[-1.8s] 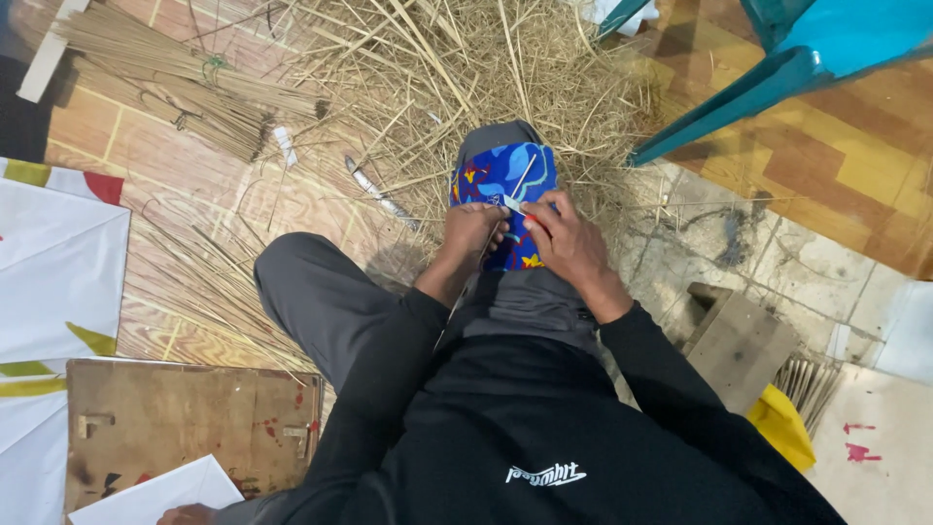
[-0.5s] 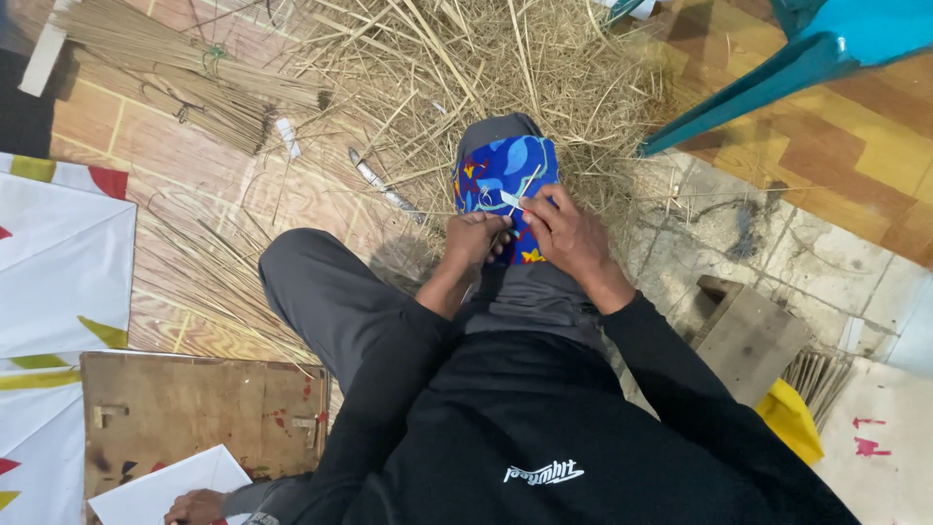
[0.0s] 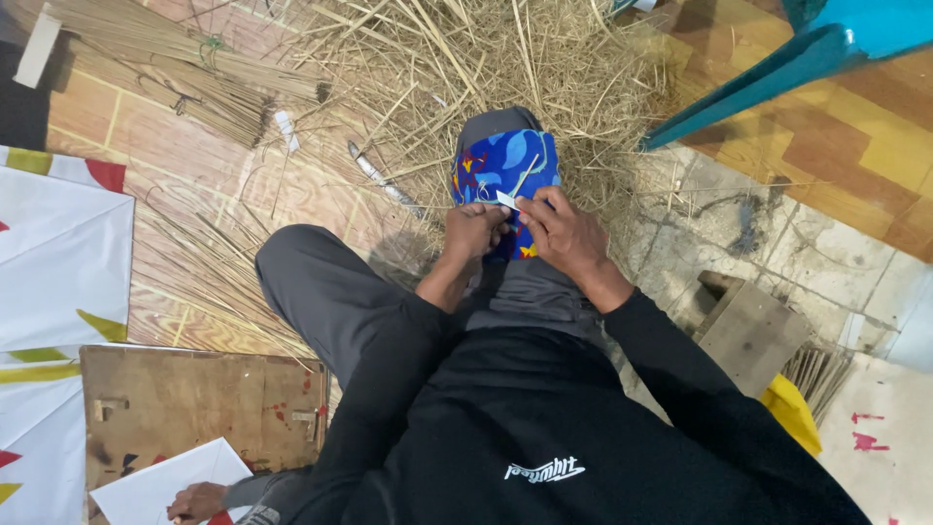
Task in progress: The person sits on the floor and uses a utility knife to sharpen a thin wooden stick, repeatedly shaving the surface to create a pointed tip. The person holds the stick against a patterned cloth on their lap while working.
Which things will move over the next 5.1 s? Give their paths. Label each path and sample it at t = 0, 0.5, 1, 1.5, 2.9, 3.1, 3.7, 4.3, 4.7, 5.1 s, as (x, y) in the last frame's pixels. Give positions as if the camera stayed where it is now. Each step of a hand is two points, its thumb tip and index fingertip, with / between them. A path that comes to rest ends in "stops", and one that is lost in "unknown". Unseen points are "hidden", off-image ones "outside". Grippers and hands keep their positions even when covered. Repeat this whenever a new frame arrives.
thin wooden stick: (503, 213) (499, 222) (501, 218) (483, 246) (486, 235) (488, 219) (478, 249) (470, 236) (479, 236) (487, 213)
left hand: (506, 209)/(503, 215) (498, 223)/(497, 230) (499, 221)/(500, 228) (479, 254)/(479, 261) (502, 205)/(503, 210) (497, 207)/(500, 210) (472, 252)/(476, 255) (466, 245)/(465, 240) (478, 244)/(480, 246) (496, 194)/(497, 202)
right hand: (525, 222)/(514, 205) (520, 219)/(512, 204) (524, 215)/(516, 200) (516, 217)/(512, 203) (522, 215)/(513, 200) (518, 213)/(508, 196) (520, 206)/(515, 192) (486, 221)/(489, 210) (500, 189)/(499, 194) (517, 207)/(510, 190)

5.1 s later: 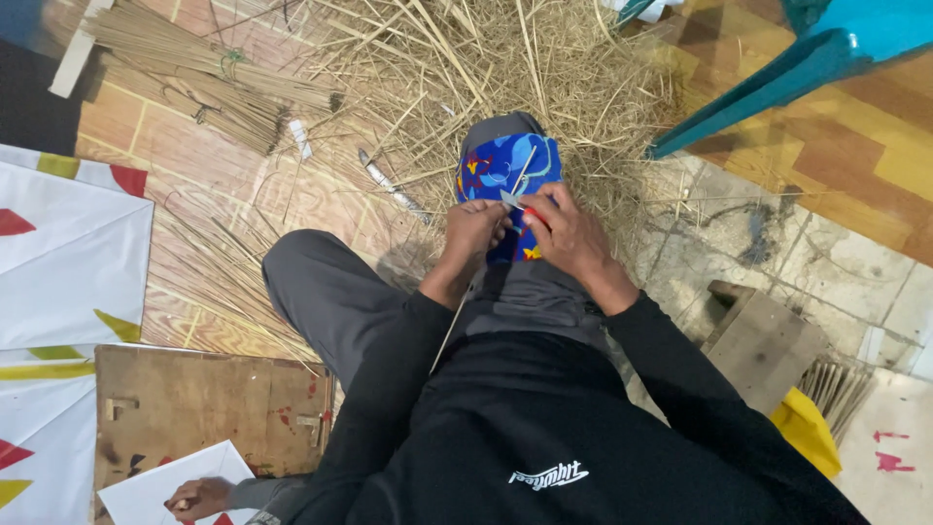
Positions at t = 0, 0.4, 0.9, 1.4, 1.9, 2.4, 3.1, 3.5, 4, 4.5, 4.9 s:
red utility knife: (528, 210) (527, 205) (531, 192) (528, 205) (524, 201) (566, 194) (559, 194) (529, 208) (527, 197) (551, 209) (553, 205)
thin wooden stick: (497, 223) (497, 223) (485, 252) (502, 224) (494, 232) (473, 257) (498, 246) (500, 213) (486, 233) (472, 241) (498, 238)
left hand: (506, 205)/(507, 213) (500, 217)/(503, 223) (481, 258)/(484, 261) (516, 207)/(517, 211) (498, 227)/(500, 231) (470, 265)/(471, 263) (496, 255)/(496, 253) (506, 206)/(508, 211) (486, 238)/(486, 243) (472, 252)/(471, 250) (494, 248)/(494, 243)
right hand: (526, 217)/(520, 201) (526, 214)/(514, 198) (528, 206)/(524, 187) (529, 215)/(520, 195) (524, 213)/(515, 195) (541, 192)/(539, 189) (528, 186)/(527, 191) (529, 214)/(531, 207) (527, 209)/(518, 194) (518, 206)/(513, 201) (518, 204)/(515, 206)

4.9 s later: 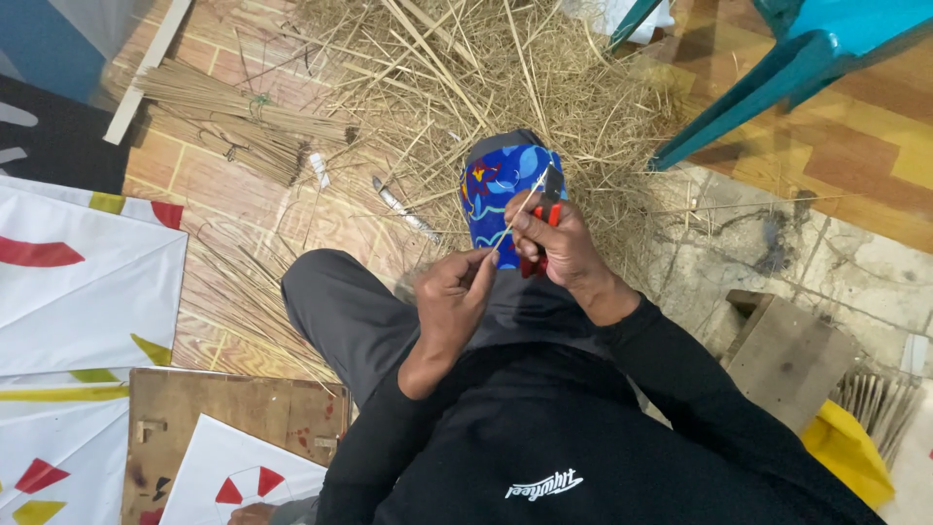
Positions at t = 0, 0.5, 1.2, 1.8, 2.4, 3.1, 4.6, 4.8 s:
red utility knife: (547, 214) (522, 218) (520, 217) (539, 216) (543, 212) (527, 204) (574, 194) (570, 198)
thin wooden stick: (496, 246) (498, 226) (497, 225) (456, 289) (494, 223) (495, 235) (506, 252) (507, 253)
left hand: (492, 255)/(492, 251) (506, 218)/(506, 225) (503, 219)/(502, 226) (458, 293)/(459, 295) (495, 224)/(496, 233) (500, 235)/(501, 241) (502, 258)/(507, 262) (503, 258)/(510, 261)
right hand: (513, 215)/(511, 217) (524, 226)/(518, 213) (521, 227)/(511, 215) (528, 218)/(524, 199) (517, 223)/(537, 169) (497, 224)/(525, 163) (540, 190)/(539, 186) (535, 198)/(535, 196)

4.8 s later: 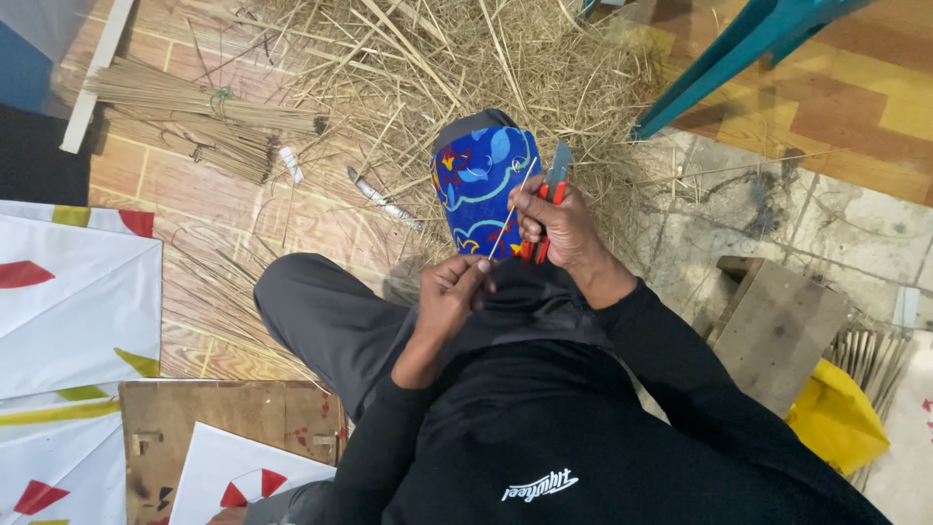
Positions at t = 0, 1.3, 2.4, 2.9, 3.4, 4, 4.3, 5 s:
red utility knife: (551, 194) (551, 192) (539, 203) (513, 214) (507, 209) stops
thin wooden stick: (490, 255) (489, 249) (485, 239) (481, 236) (479, 235) (479, 237) (478, 237) (473, 221)
left hand: (486, 262)/(493, 264) (485, 255)/(490, 250) (484, 243)/(490, 245) (477, 244)/(481, 249) (477, 241)/(481, 246) (475, 245)/(480, 248) (474, 245)/(479, 248) (477, 215)/(483, 218)
right hand: (515, 196)/(514, 194) (516, 194)/(515, 189) (503, 200)/(507, 202) (486, 229)/(517, 162) (482, 232)/(510, 159) (481, 235)/(513, 159) (480, 233)/(511, 158) (498, 219)/(494, 199)

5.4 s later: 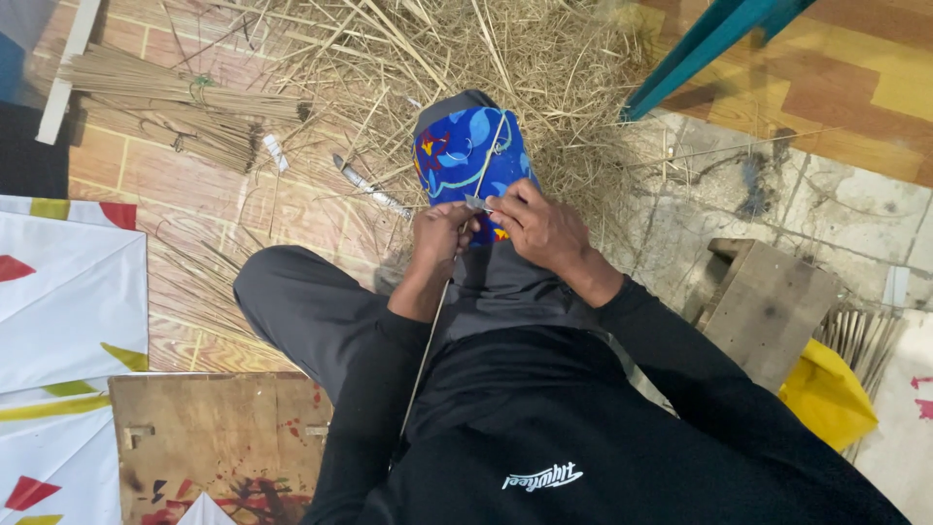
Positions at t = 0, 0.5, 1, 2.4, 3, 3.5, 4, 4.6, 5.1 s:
red utility knife: (494, 211) (495, 213) (498, 212) (493, 215) (491, 215) (495, 206) (508, 202) (524, 216) (509, 211)
thin wooden stick: (469, 216) (469, 218) (465, 244) (455, 278) (469, 221) (462, 245) (432, 292) (474, 238) (472, 234)
left hand: (471, 205)/(478, 208) (473, 213)/(477, 213) (466, 245)/(474, 244) (455, 283)/(463, 281) (469, 212)/(476, 214) (460, 246)/(470, 247) (431, 299)/(437, 296) (477, 250)/(478, 245) (470, 241)/(475, 237)
right hand: (492, 217)/(497, 214) (495, 224)/(485, 205) (496, 223)/(489, 204) (493, 226)/(485, 212) (496, 221)/(483, 207) (495, 220)/(487, 207) (502, 206)/(500, 194) (491, 214)/(488, 211) (482, 216)/(484, 216)

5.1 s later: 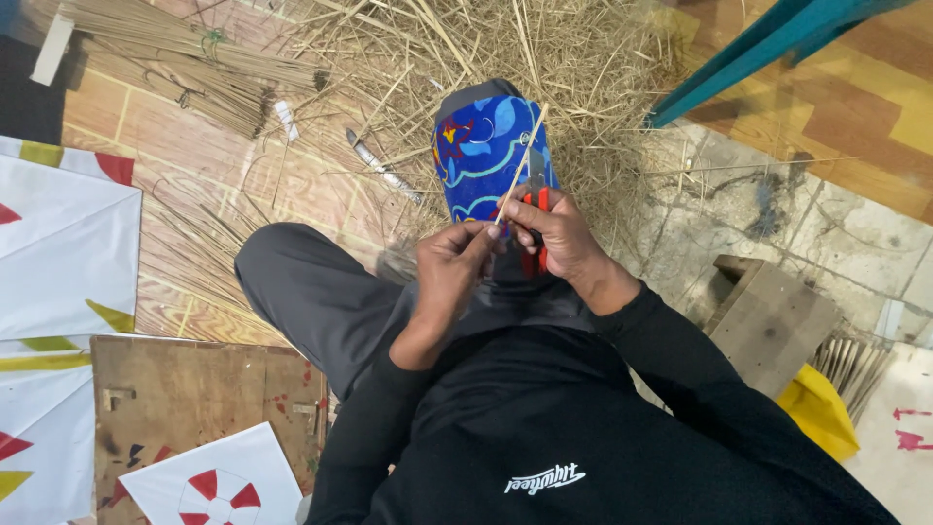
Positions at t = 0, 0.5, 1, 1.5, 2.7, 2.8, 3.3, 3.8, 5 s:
red utility knife: (535, 201) (517, 202) (512, 197) (519, 194) (534, 203) (521, 204) (515, 203) (526, 198) (516, 199)
thin wooden stick: (496, 222) (493, 197) (487, 202) (461, 261) (495, 200) (495, 195) (489, 200) (488, 211) (488, 212)
left hand: (494, 228)/(498, 225) (493, 203)/(494, 201) (486, 210)/(487, 211) (457, 270)/(456, 273) (495, 205)/(501, 209) (489, 199)/(499, 206) (487, 205)/(493, 207) (486, 217)/(489, 218) (490, 209)/(498, 211)
right hand: (507, 204)/(509, 204) (516, 211)/(510, 196) (513, 210)/(504, 190) (516, 210)/(507, 189) (525, 207)/(522, 183) (524, 215)/(515, 196) (520, 217)/(509, 197) (526, 206)/(518, 185) (518, 209)/(507, 191)

